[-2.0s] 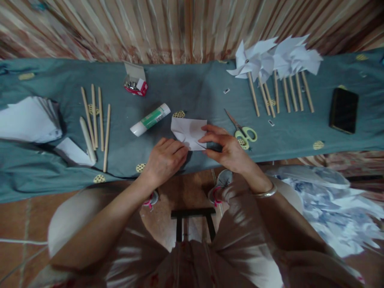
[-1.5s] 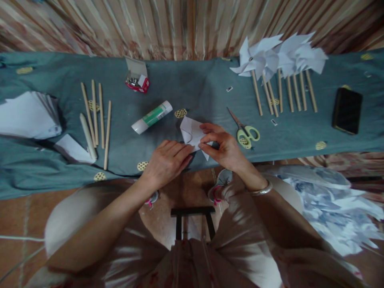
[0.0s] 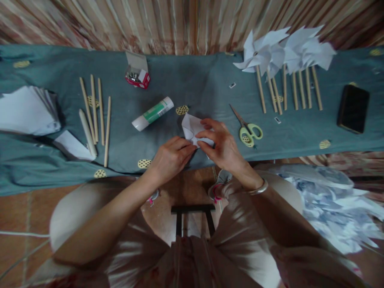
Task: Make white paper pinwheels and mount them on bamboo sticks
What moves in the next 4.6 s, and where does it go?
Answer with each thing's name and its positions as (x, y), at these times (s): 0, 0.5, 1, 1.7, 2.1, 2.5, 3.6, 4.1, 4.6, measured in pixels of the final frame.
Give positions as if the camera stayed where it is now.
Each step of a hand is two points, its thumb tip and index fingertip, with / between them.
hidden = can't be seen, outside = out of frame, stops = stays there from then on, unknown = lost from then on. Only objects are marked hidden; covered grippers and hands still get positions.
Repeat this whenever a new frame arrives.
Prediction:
left hand: (194, 152)/(196, 149) (194, 152)/(197, 149) (195, 152)/(196, 148) (184, 142)/(187, 140) (189, 145)/(190, 139) (196, 151)/(194, 150) (194, 155)/(199, 147) (199, 161)/(203, 157) (197, 162)/(201, 159)
right hand: (198, 142)/(194, 140) (199, 144)/(190, 142) (203, 145)/(190, 141) (215, 137)/(204, 130) (211, 141)/(202, 139) (210, 142)/(201, 140) (207, 144)/(204, 147) (207, 151)/(202, 151) (208, 151)/(203, 152)

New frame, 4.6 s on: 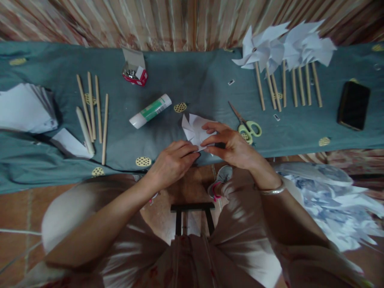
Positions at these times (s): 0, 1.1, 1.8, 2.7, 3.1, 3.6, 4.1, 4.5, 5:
left hand: (195, 159)/(199, 157) (195, 159)/(199, 157) (196, 153)/(199, 151) (196, 149)/(200, 150) (196, 148)/(200, 150) (195, 149)/(200, 150) (195, 152)/(200, 149) (196, 150)/(199, 147) (190, 143)/(192, 143)
right hand: (206, 149)/(201, 149) (204, 148)/(202, 150) (202, 143)/(203, 144) (204, 143)/(201, 141) (204, 142)/(199, 140) (203, 144)/(195, 142) (203, 142)/(195, 143) (204, 144)/(193, 140) (215, 134)/(207, 122)

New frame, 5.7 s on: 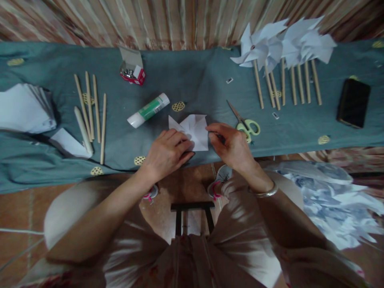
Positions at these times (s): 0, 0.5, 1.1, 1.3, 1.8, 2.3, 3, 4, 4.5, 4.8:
right hand: (213, 135)/(203, 132) (211, 142)/(204, 135) (200, 141)/(198, 143) (198, 141)/(197, 142) (194, 141)/(195, 143) (194, 140)/(193, 141) (192, 140)/(194, 141) (193, 139)/(191, 133) (197, 145)/(196, 138) (196, 145)/(194, 138)

